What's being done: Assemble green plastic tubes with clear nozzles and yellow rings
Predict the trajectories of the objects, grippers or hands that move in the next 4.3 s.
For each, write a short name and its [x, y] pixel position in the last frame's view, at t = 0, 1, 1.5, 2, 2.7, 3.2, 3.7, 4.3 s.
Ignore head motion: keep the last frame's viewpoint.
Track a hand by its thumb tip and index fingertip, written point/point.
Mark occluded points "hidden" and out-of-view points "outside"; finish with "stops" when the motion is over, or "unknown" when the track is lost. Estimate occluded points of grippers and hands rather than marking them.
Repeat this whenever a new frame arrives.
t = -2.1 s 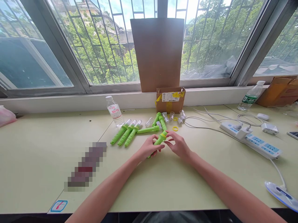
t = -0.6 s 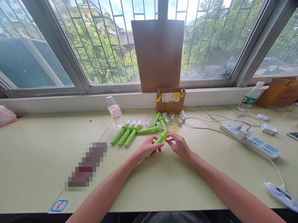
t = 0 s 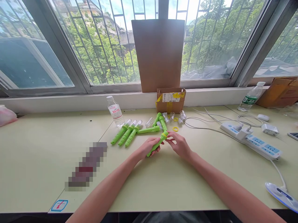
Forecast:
green plastic tube: [157, 144] [154, 141] [156, 136] [156, 134] [156, 135] [156, 134] [158, 136] [158, 138]
yellow ring: [165, 135] [160, 129] [161, 130] [160, 130] [160, 131] [159, 129] [164, 132] [164, 136]
clear nozzle: [159, 125] [159, 125] [159, 125] [159, 125] [159, 124] [163, 126] [169, 130] [168, 134]
left hand: [161, 137]/[164, 145] [158, 133]/[160, 139] [159, 137]/[157, 138] [157, 137]/[154, 136] [157, 138]/[154, 135] [156, 137]/[154, 135] [159, 140]/[157, 137] [157, 142]/[157, 139]
right hand: [168, 140]/[166, 138] [170, 136]/[170, 139] [170, 136]/[170, 137] [166, 137]/[163, 133] [162, 133]/[159, 133] [168, 128]/[166, 127] [173, 126]/[173, 128] [170, 131]/[170, 134]

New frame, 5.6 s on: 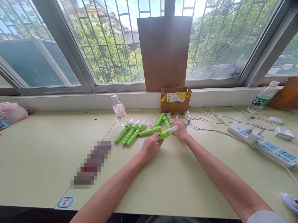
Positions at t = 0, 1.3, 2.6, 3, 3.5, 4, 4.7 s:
green plastic tube: [164, 135] [163, 136] [164, 143] [165, 143] [166, 144] stops
yellow ring: [169, 132] [168, 133] [169, 142] [170, 142] stops
clear nozzle: [174, 129] [173, 129] [172, 142] [173, 144] stops
clear plastic cap: [170, 117] hidden [175, 141] [176, 144] [177, 144] [177, 144] [177, 146]
left hand: [162, 140]/[161, 137] [162, 140]/[161, 138] [166, 146]/[164, 142] [166, 146]/[164, 143] [165, 147]/[164, 144] [166, 147]/[166, 141] [165, 146]/[166, 144]
right hand: [173, 125]/[170, 120] [175, 126]/[171, 126] [172, 140]/[171, 139] [172, 139]/[171, 144] [169, 149]/[169, 147] [170, 147]/[171, 143] [170, 149]/[172, 147]

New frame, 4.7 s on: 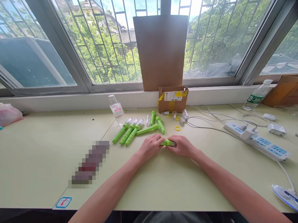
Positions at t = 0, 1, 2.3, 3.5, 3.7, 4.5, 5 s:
left hand: [163, 145]/[164, 142] [161, 140]/[158, 142] [161, 142]/[158, 141] [160, 139]/[159, 139] [160, 141]/[159, 139] [162, 142]/[161, 140] [155, 146]/[153, 148]
right hand: [167, 147]/[169, 145] [168, 145]/[170, 140] [168, 147]/[173, 146] [168, 147]/[168, 142] [169, 145]/[167, 139] [168, 145]/[172, 144] [165, 150]/[168, 143]

